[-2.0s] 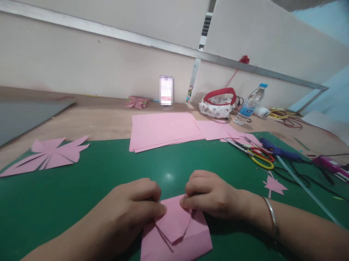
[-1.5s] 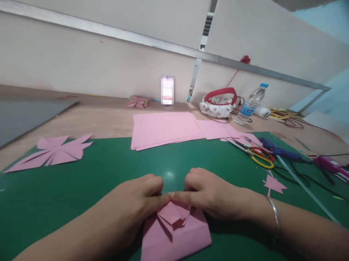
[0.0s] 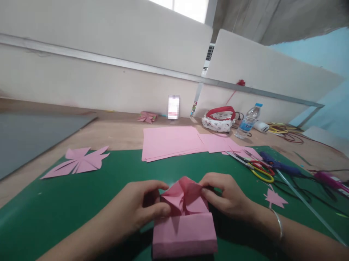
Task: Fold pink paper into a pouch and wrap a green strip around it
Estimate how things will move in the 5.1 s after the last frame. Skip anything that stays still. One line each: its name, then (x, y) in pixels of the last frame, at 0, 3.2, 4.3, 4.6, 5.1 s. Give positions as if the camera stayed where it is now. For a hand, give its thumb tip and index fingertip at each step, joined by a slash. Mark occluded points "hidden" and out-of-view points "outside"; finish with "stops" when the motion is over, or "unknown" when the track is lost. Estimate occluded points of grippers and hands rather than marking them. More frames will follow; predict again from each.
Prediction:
folded pink paper pouch: (184, 217) (172, 210) (176, 214) (173, 223) (170, 230)
right hand: (202, 190)/(198, 196) (192, 229)/(180, 205) (202, 213)/(195, 196) (186, 223)/(186, 210) (183, 217)/(188, 209)

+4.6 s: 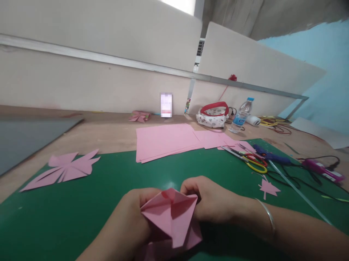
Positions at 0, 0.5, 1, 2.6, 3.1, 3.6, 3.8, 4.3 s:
folded pink paper pouch: (171, 223) (169, 230) (173, 231) hidden (181, 220) (171, 222) (166, 225) (168, 219)
blue hot glue gun: (271, 156) (271, 156) (271, 156) (271, 156) (260, 163) (237, 179) (219, 191) (187, 191)
left hand: (168, 219)/(161, 222) (162, 221)/(161, 227) (167, 224)/(162, 233) unknown
right hand: (185, 221)/(185, 208) (182, 216)/(187, 207) (183, 231)/(192, 218) (277, 149)/(270, 146) unknown

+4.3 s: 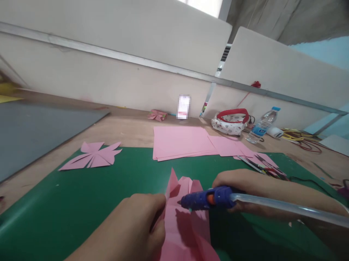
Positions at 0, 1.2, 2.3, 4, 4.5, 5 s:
folded pink paper pouch: (185, 225) (184, 225) (183, 227) (189, 225) (193, 229) (192, 230)
blue hot glue gun: (208, 199) (201, 178) (207, 164) (203, 171) (231, 169) (225, 202)
left hand: (166, 214)/(158, 234) (168, 212)/(175, 194) (169, 215)/(176, 201) (166, 219)/(174, 198) (166, 220)/(173, 196) unknown
right hand: (227, 210)/(221, 207) (212, 194)/(196, 193) (219, 179)/(218, 180) (208, 187)/(208, 178) (228, 189)/(229, 181) (242, 233)/(241, 216)

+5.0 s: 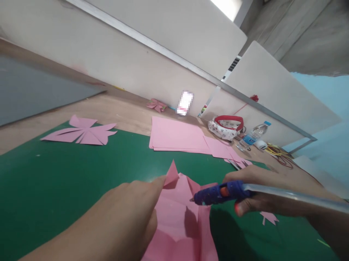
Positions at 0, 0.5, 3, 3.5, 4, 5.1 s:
folded pink paper pouch: (183, 218) (181, 219) (188, 219) (190, 219) (190, 217) (190, 216)
blue hot glue gun: (221, 194) (213, 180) (207, 180) (209, 182) (206, 179) (200, 187)
right hand: (234, 221)/(231, 208) (220, 204)/(214, 193) (207, 211)/(210, 190) (218, 222)/(209, 191) (204, 211)/(203, 189) (201, 207)/(202, 195)

